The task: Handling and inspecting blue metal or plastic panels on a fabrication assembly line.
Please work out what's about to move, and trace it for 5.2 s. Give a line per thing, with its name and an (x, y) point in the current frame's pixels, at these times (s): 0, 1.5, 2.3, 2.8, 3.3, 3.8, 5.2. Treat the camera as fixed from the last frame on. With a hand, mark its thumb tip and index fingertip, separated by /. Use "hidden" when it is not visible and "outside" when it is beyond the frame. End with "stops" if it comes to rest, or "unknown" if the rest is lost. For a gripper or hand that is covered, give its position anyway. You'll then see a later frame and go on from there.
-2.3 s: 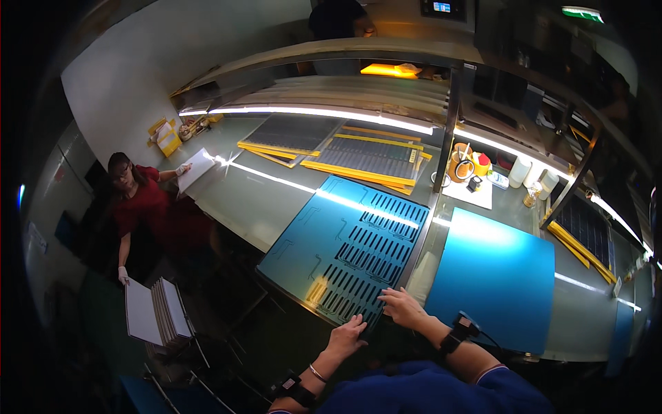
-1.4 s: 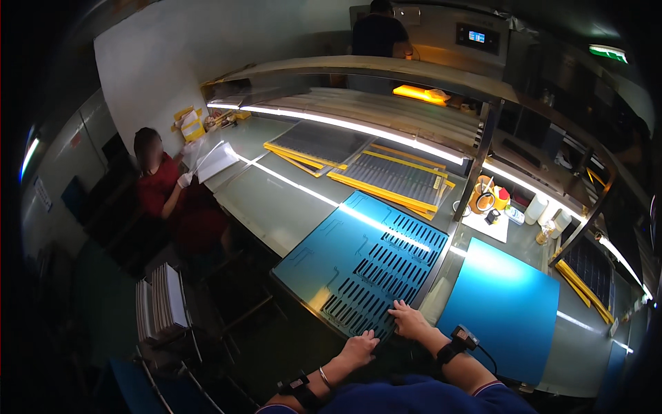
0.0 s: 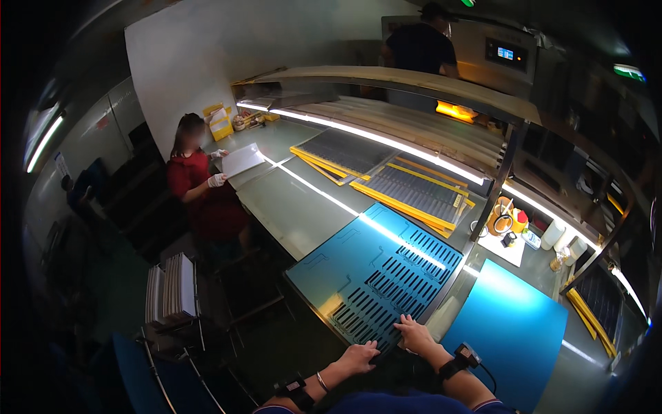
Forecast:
transparent film with black circuit pattern: (379, 277) (379, 277) (379, 277) (379, 277) (378, 277) (381, 274) (376, 242)
left hand: (374, 366)/(377, 353) (376, 368)/(379, 361) (373, 364)/(377, 359) (370, 360)/(373, 355) (363, 352)/(367, 348) (394, 362)/(404, 357) (403, 323)/(393, 299)
right hand: (403, 336)/(395, 325) (408, 335)/(400, 323) (401, 332)/(399, 315) (401, 348)/(392, 320) (399, 350)/(389, 321) (394, 321)/(387, 317) (424, 274)/(412, 267)

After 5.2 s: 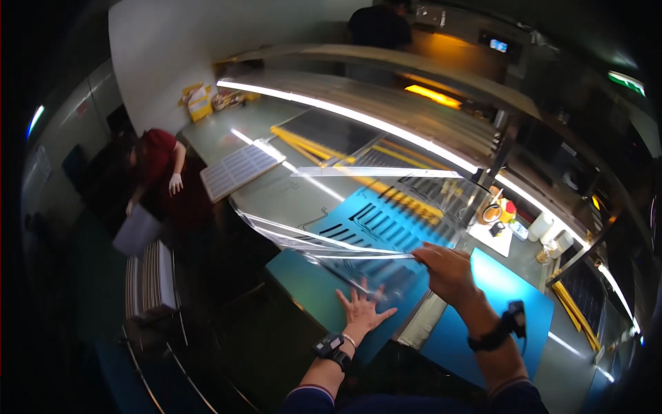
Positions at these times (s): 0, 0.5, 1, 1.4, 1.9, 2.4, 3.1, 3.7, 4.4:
transparent film with black circuit pattern: (367, 226) (381, 286) (363, 278) (349, 278) (361, 288) (359, 279) (454, 292) (477, 325) (476, 325)
left hand: (394, 310)/(382, 285) (345, 372)/(366, 359) (321, 350)/(321, 345) (314, 357)/(315, 350) (323, 364)/(323, 355) (315, 360)/(313, 349) (373, 340)/(380, 327) (421, 328)/(428, 301) unknown
right hand: (424, 262)/(413, 255) (388, 352)/(379, 343) (401, 350)/(405, 339) (438, 314)/(427, 312) (458, 304)/(452, 298) (442, 295)/(435, 295) (512, 360)/(514, 351) (532, 363)/(530, 363) (534, 366)/(536, 362)

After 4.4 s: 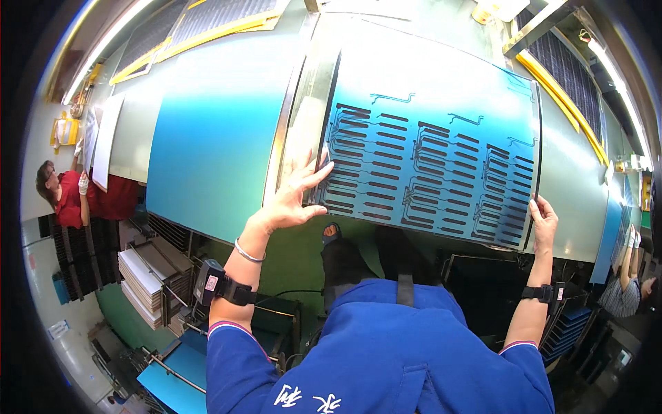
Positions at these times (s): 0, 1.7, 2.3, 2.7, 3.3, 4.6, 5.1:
transparent film with black circuit pattern: (429, 140) (427, 129) (429, 139) (426, 138) (432, 138) (426, 115) (426, 115)
right hand: (533, 202)/(533, 194) (524, 120)/(527, 103) (524, 99)/(524, 88) (521, 95)/(520, 84) (522, 95)/(521, 84) (511, 214)/(527, 180) (501, 202)/(512, 166)

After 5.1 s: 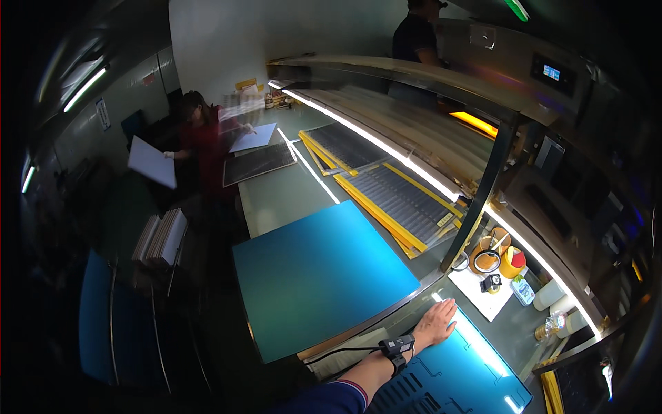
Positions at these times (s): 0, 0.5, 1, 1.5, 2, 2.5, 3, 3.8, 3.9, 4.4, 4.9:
transparent film with black circuit pattern: (447, 379) (447, 379) (447, 379) (447, 379) (442, 395) outside hidden hidden hidden hidden hidden
blue panel: (323, 277) (323, 277) (323, 277) (323, 277) (323, 277) (323, 277) (323, 277) (323, 277) (323, 277) (318, 276) (343, 337)
blue panel: (447, 379) (447, 379) (447, 379) (447, 379) (440, 397) outside (467, 402) (428, 391) (425, 401) stops

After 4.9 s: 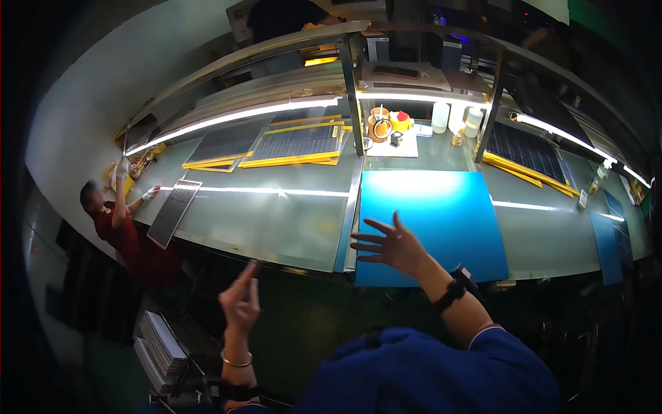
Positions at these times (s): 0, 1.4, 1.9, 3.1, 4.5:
blue panel: (345, 228) (323, 249) (324, 254) (575, 349) (539, 382)
transparent film with black circuit pattern: hidden (326, 247) (326, 240) (277, 230) (412, 270)
left hand: (249, 284)/(252, 273) (367, 298)/(360, 285) (358, 282)/(356, 282) (240, 263)/(242, 264) (417, 241)/(416, 236)
right hand: (390, 216)/(363, 226) (378, 259)/(363, 267) (367, 261)/(363, 265) (590, 402)/(591, 399) (535, 383)/(536, 383)

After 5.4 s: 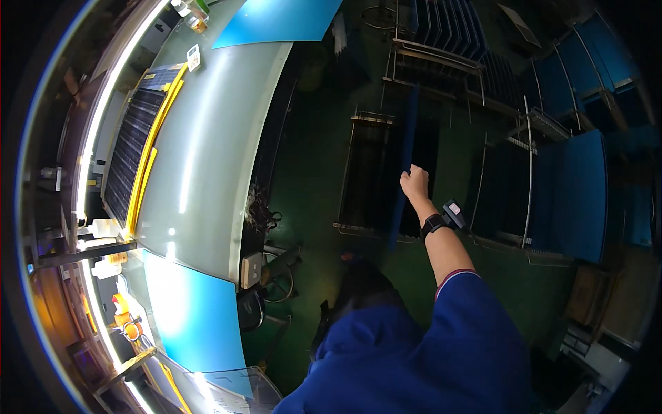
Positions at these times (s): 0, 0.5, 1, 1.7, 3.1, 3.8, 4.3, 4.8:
transparent film with black circuit pattern: (230, 395) (229, 395) (236, 400) (218, 335) (209, 341) stops
left hand: (201, 405)/(197, 398) (201, 407)/(197, 400) outside/(200, 406) (282, 406)/(275, 398) (264, 399)/(240, 391) stops
right hand: (407, 171)/(410, 168) (408, 175)/(411, 173) (402, 167)/(405, 162) (250, 258)/(256, 279) (212, 256)/(205, 245) (214, 260)/(205, 249) (209, 273)/(201, 258) (213, 269)/(203, 250)

